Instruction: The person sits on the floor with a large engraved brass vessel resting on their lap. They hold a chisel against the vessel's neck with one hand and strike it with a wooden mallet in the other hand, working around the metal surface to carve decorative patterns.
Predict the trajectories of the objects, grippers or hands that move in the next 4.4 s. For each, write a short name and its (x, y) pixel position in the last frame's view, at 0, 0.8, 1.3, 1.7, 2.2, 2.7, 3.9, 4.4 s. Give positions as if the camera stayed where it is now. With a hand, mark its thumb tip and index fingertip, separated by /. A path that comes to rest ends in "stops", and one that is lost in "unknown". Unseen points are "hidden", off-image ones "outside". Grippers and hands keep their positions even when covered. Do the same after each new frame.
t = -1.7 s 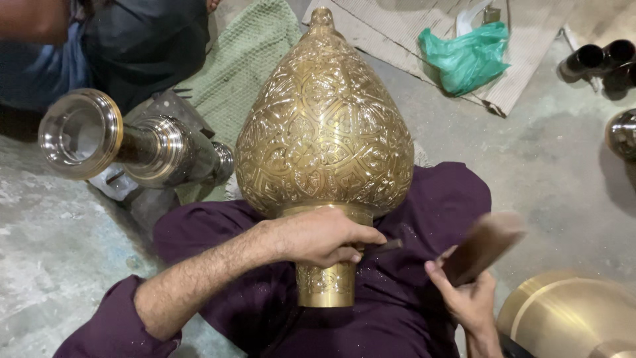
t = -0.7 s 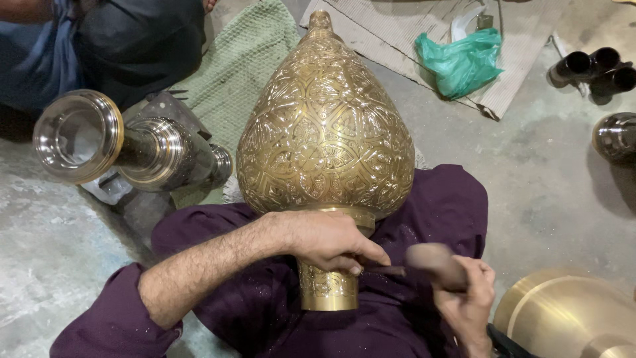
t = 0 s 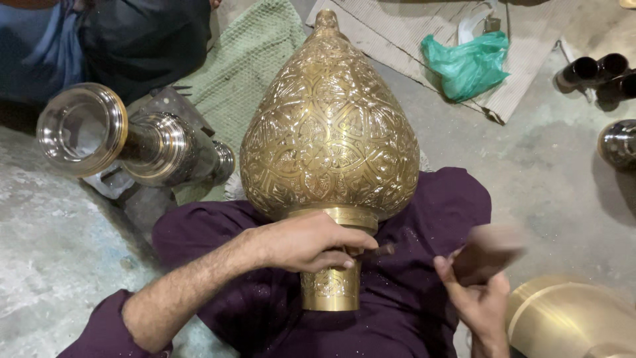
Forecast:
wooden mallet: (485, 255) (411, 196) (391, 196) (397, 183) (389, 195) (382, 207) (397, 218) (405, 215)
small metal chisel: (372, 251) (352, 227) (352, 230) (348, 231) (339, 246) hidden hidden hidden
left hand: (351, 268)/(373, 248) (353, 247)/(353, 211) (355, 248)/(350, 219) (354, 250)/(345, 221) (345, 260)/(335, 247) (346, 266)/(330, 254) (344, 289)/(340, 268) (351, 281)/(346, 256)
right hand: (441, 267)/(455, 253) (423, 222)/(427, 201) (420, 212)/(414, 181) (427, 204)/(417, 179) (432, 191)/(416, 171) (425, 196)/(414, 180) (440, 190)/(419, 174) (447, 192)/(426, 169)

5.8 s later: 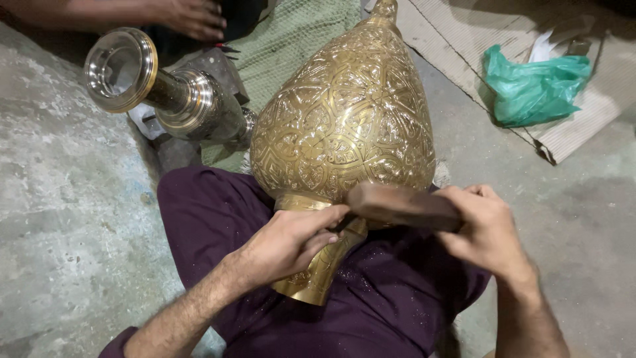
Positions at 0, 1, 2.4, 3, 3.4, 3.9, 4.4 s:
wooden mallet: (407, 208) (419, 172) (363, 212) (359, 210) (368, 208) (369, 212) (401, 203)
small metal chisel: (342, 224) (329, 223) hidden hidden (325, 242) (332, 241) (339, 243)
left hand: (337, 240)/(348, 212) (329, 241)/(331, 210) (324, 261)/(315, 249) (322, 255)/(315, 256) (327, 254)/(322, 254) (332, 254)/(332, 239) (336, 259)/(342, 229)
right hand: (430, 223)/(436, 196) (423, 215)/(422, 186) (412, 201)/(402, 187) (412, 221)/(399, 189) (417, 221)/(404, 185) (419, 223)/(410, 191) (418, 219)/(424, 197)

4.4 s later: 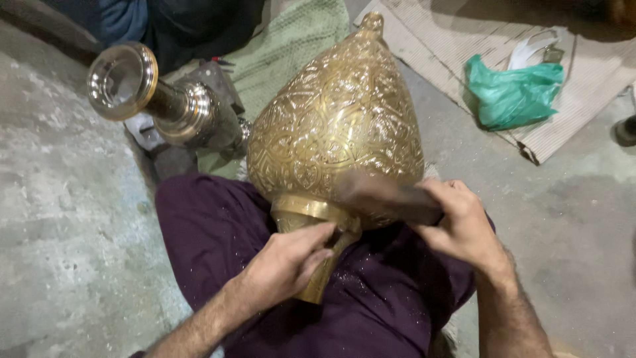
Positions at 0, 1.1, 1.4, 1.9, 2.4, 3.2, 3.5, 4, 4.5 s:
wooden mallet: (392, 200) (374, 215) (399, 211) (416, 206) (407, 197) (420, 210) (438, 223) (421, 279) (454, 318)
small metal chisel: (333, 239) (336, 240) (343, 236) (330, 218) (333, 219) (342, 223) (352, 231) (358, 256) (356, 274)
left hand: (331, 255)/(335, 225) (336, 255)/(333, 240) (333, 254)/(339, 228) (325, 238)/(333, 205) (328, 237)/(338, 205) (331, 239)/(345, 213) (337, 247)/(360, 223) (337, 264)/(371, 255) (327, 270)/(363, 271)
right hand: (408, 215)/(413, 193) (408, 229)/(407, 201) (405, 229)/(408, 201) (396, 240)/(407, 212) (411, 228)/(417, 209) (411, 230)/(421, 215) (406, 246)/(420, 236) (398, 282)/(414, 278) (398, 291)/(413, 291)

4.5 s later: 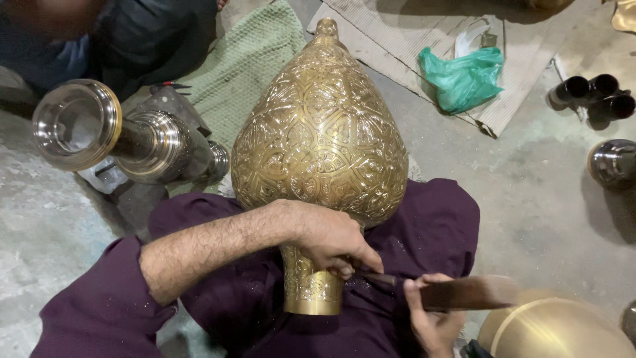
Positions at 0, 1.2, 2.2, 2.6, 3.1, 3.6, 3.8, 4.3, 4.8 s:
wooden mallet: (465, 294) (422, 232) (416, 235) (411, 229) (442, 211) (454, 230) (411, 221) (443, 206) (409, 193)
small metal chisel: (374, 276) (358, 242) (355, 244) (349, 243) (341, 240) (322, 230) (341, 238) (349, 241) (333, 239)
left hand: (345, 280)/(379, 272) (343, 260)/(361, 234) (339, 263)/(359, 239) (337, 263)/(353, 238) (328, 260)/(343, 230) (318, 251)/(330, 221) (333, 260)/(345, 232) (335, 263)/(349, 235) (327, 261)/(336, 229)
right hand: (409, 282)/(422, 278) (421, 252)/(432, 232) (430, 250)/(434, 228) (431, 247)/(433, 220) (429, 243)/(424, 216) (411, 243)/(422, 230) (401, 249)/(408, 235) (417, 249)/(424, 232) (410, 231)/(416, 210)

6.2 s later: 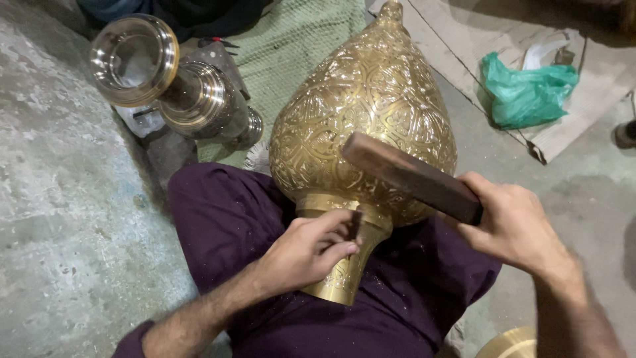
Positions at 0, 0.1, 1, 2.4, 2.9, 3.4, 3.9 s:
wooden mallet: (414, 180) (429, 188) (464, 196) (460, 230) (472, 242) (510, 277) (434, 309)
small metal chisel: (353, 228) (368, 228) (381, 232) (392, 245) (393, 251) (394, 267) (387, 289)
left hand: (354, 249)/(360, 220) (363, 247)/(370, 218) (371, 250)/(386, 221) (374, 262)/(395, 236) (369, 266)/(392, 247) (371, 278)/(399, 264) (362, 289)/(394, 286)
right hand: (447, 217)/(456, 190) (444, 224)/(453, 202) (430, 243)/(440, 228) (428, 258)/(439, 249) (424, 263)/(436, 253) (431, 274)/(445, 268) (423, 286)/(446, 283)

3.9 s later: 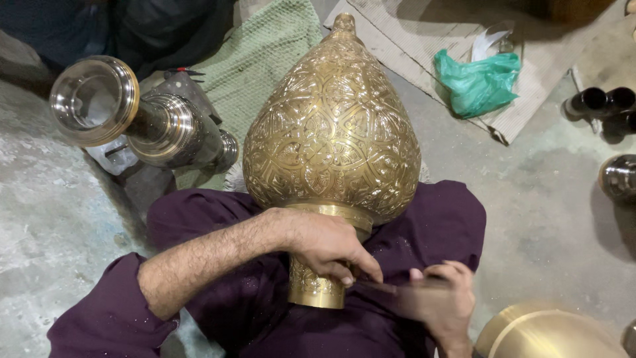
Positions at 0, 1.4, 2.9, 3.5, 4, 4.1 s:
wooden mallet: (422, 298) (386, 220) (404, 234) (407, 254) (443, 254) (440, 227)
small metal chisel: (373, 285) (345, 248) (380, 246) (384, 263) (389, 251) (386, 250)
left hand: (349, 289)/(379, 281) (350, 260)/(345, 244) (366, 265)/(375, 240) (366, 273)/(377, 263) (365, 266)/(384, 251) (362, 250)/(371, 225)
right hand: (410, 278)/(430, 271) (431, 233)/(424, 197) (405, 264)/(411, 242) (396, 280)/(404, 272) (398, 268)/(411, 260) (406, 259)/(418, 245)

